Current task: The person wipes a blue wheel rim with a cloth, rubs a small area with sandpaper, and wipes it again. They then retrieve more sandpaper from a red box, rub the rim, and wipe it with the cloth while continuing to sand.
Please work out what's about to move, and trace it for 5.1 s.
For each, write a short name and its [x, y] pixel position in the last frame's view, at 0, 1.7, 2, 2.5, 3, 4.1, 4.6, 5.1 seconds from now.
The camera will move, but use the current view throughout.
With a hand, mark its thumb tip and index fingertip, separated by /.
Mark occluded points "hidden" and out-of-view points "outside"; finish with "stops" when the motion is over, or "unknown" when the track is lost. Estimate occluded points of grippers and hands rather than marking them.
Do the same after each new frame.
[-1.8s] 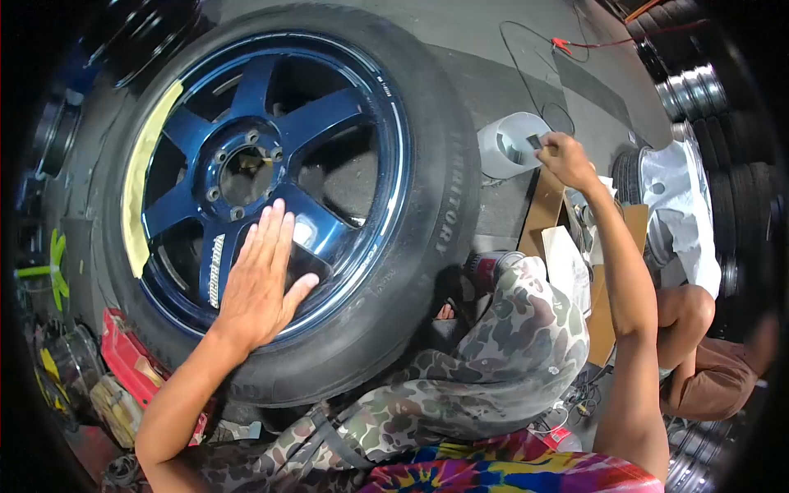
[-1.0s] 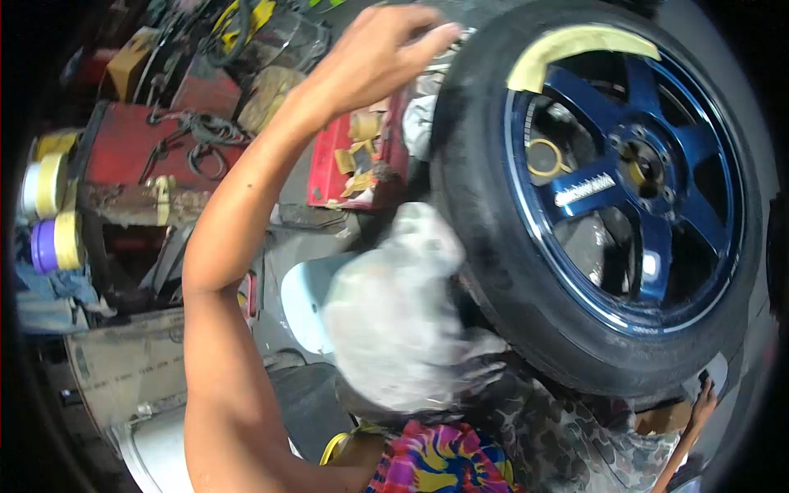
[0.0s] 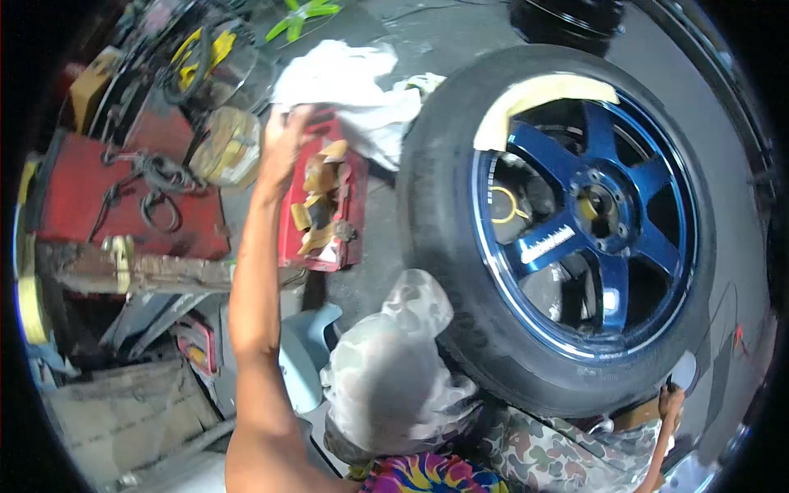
white cloth: [351, 94] [585, 216] [577, 133] [562, 201] [565, 233] [576, 246] [587, 247] [595, 243]
folded black and yellow sandpaper: [671, 387] [703, 322] [718, 325] [672, 289] [684, 303] [712, 326] [716, 348] [703, 341]
left hand: [311, 102]/[317, 94] [433, 74]/[437, 81] outside/[427, 3] [591, 269]/[612, 247] [591, 318]/[605, 305] [619, 345]/[636, 321] [658, 244]/[656, 228] [568, 276]/[571, 291]
right hand: [663, 384]/[668, 385] [705, 326]/[703, 321] [717, 330]/[709, 325] [671, 294]/[669, 286] [685, 305]/[680, 311] [713, 327]/[704, 326] [719, 353]/[709, 352] [706, 347]/[697, 348]

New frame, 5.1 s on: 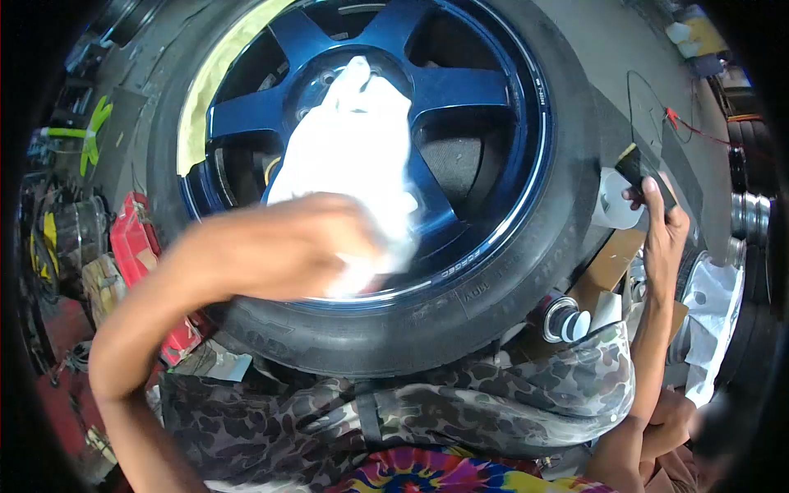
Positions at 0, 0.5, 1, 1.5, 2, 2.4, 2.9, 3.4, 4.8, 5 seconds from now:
white cloth: [351, 160] [142, 161] [240, 126] [244, 123] [252, 123] [260, 121] [260, 120] [258, 121] stops
folded black and yellow sandpaper: [639, 169] [634, 165] [433, 208] [430, 218] [403, 205] [415, 219] [411, 219] [401, 211] [528, 206] [504, 223]
left hand: [322, 239]/[341, 252] [90, 99]/[110, 78] [357, 90]/[335, 87] [379, 108]/[348, 114] [377, 113]/[353, 118] [377, 113]/[361, 120] [372, 117]/[366, 118] [382, 112]/[361, 119] [411, 184]/[380, 114] [408, 185]/[379, 115]
right hand: [648, 176]/[635, 182] [637, 173]/[628, 165] [457, 227]/[429, 191] [460, 237]/[429, 201] [436, 233]/[405, 195] [431, 242]/[410, 198] [432, 242]/[410, 197] [428, 234]/[399, 191] [504, 203]/[527, 206] [486, 222]/[504, 218]

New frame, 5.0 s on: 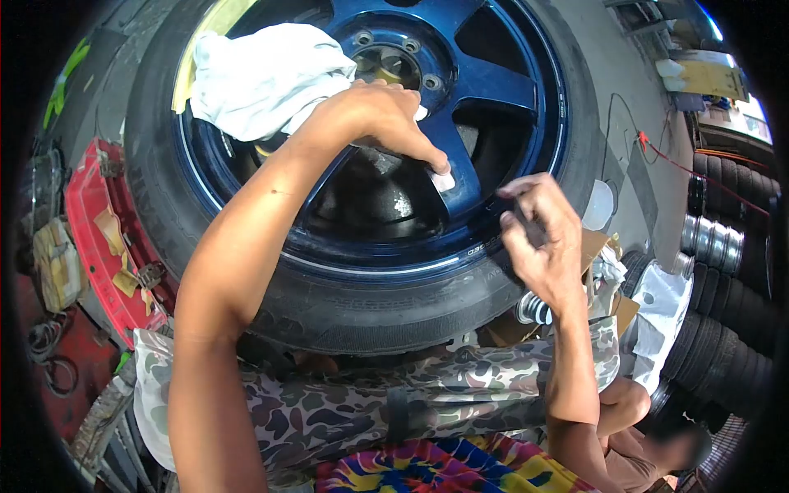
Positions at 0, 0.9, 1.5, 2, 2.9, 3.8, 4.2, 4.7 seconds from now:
folded black and yellow sandpaper: [528, 222] [468, 225] [493, 194] [460, 190] [451, 185] stops
left hand: [433, 171]/[401, 95] [433, 157]/[400, 94] [448, 176]/[409, 92] [417, 160]/[400, 93] stops
right hand: [510, 218]/[530, 218] [464, 232]/[480, 220] [483, 202]/[484, 173] [458, 212]/[448, 172] [452, 206]/[447, 169] stops

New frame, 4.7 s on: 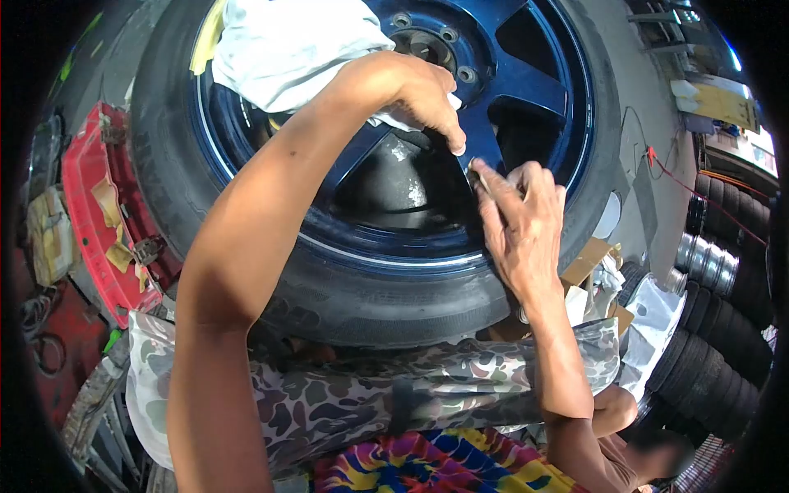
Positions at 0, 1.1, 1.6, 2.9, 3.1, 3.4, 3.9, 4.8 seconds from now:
white cloth: [298, 49] [298, 50] [298, 50] [300, 52] [306, 54] [307, 55] [315, 57] [315, 57]
folded black and yellow sandpaper: [480, 182] [477, 185] [478, 184] [495, 205] [527, 197] [532, 195] [537, 196] [524, 199]
left hand: [447, 151]/[432, 81] [448, 152]/[433, 83] [447, 151]/[433, 84] [459, 156]/[433, 85] [476, 167]/[443, 89] [480, 168]/[444, 86] [480, 193]/[460, 83] [471, 194]/[473, 76]
right hand: [479, 197]/[477, 163] [478, 205]/[473, 166] [478, 201]/[476, 163] [494, 210]/[490, 176] [520, 203]/[521, 180] [524, 198]/[525, 175] [528, 201]/[531, 171] [515, 205]/[517, 175]

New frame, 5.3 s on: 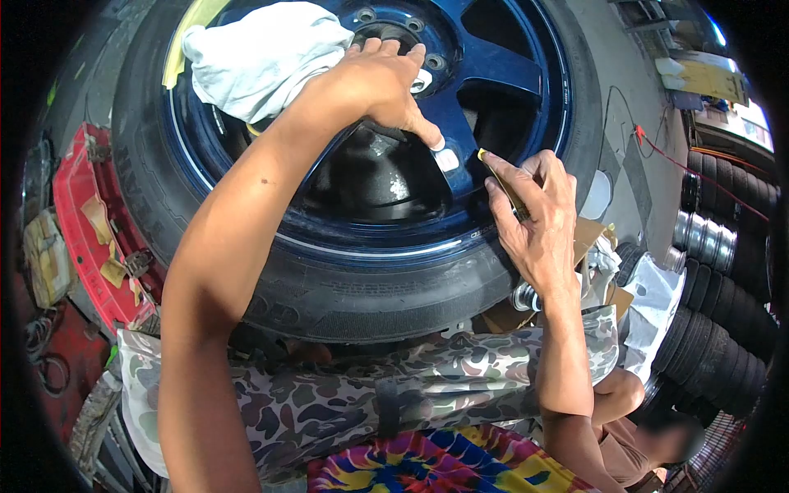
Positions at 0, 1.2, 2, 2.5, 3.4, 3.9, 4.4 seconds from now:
white cloth: [269, 59] [301, 56] [301, 56] [301, 56] [313, 69] stops
folded black and yellow sandpaper: [501, 182] [522, 174] [512, 167] [447, 173] [438, 172] [430, 165] [440, 165]
left hand: [426, 146]/[413, 45] [433, 218]/[453, 156] [433, 214]/[457, 152] [417, 133]/[417, 97] [319, 22]/outside [327, 17]/[282, 16] [324, 18]/[283, 14]
right hand: [493, 189]/[492, 157] [514, 180]/[516, 150] [495, 180]/[495, 150] [458, 198]/[453, 162] [454, 191]/[444, 154] [451, 192]/[441, 153] [457, 196]/[446, 158]

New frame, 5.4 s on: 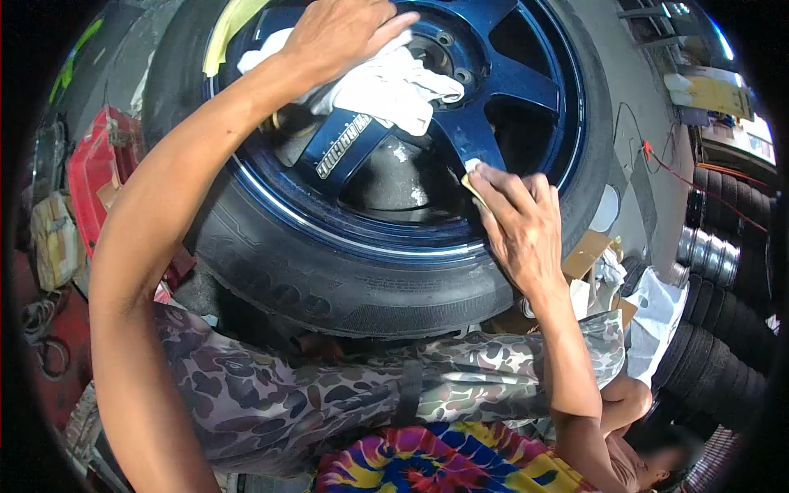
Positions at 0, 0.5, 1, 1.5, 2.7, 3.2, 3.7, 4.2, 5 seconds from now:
folded black and yellow sandpaper: [472, 187] [469, 185] [463, 165] [472, 185] [477, 202] [550, 181] [566, 175] [550, 183] [537, 182]
left hand: [408, 28]/[377, 27] [448, 60]/[430, 32] [446, 134]/[469, 103] [428, 172]/[465, 127] [432, 187]/[469, 126] [463, 228]/[479, 158] [457, 198]/[472, 144] [467, 234]/[480, 184] [468, 215]/[476, 167]
right hand: [478, 203]/[473, 167] [482, 200]/[475, 167] [476, 193]/[475, 158] [479, 201]/[478, 168] [490, 214]/[487, 186] [550, 191]/[554, 184] [562, 185]/[568, 175] [545, 191]/[554, 183] [535, 191]/[543, 183]

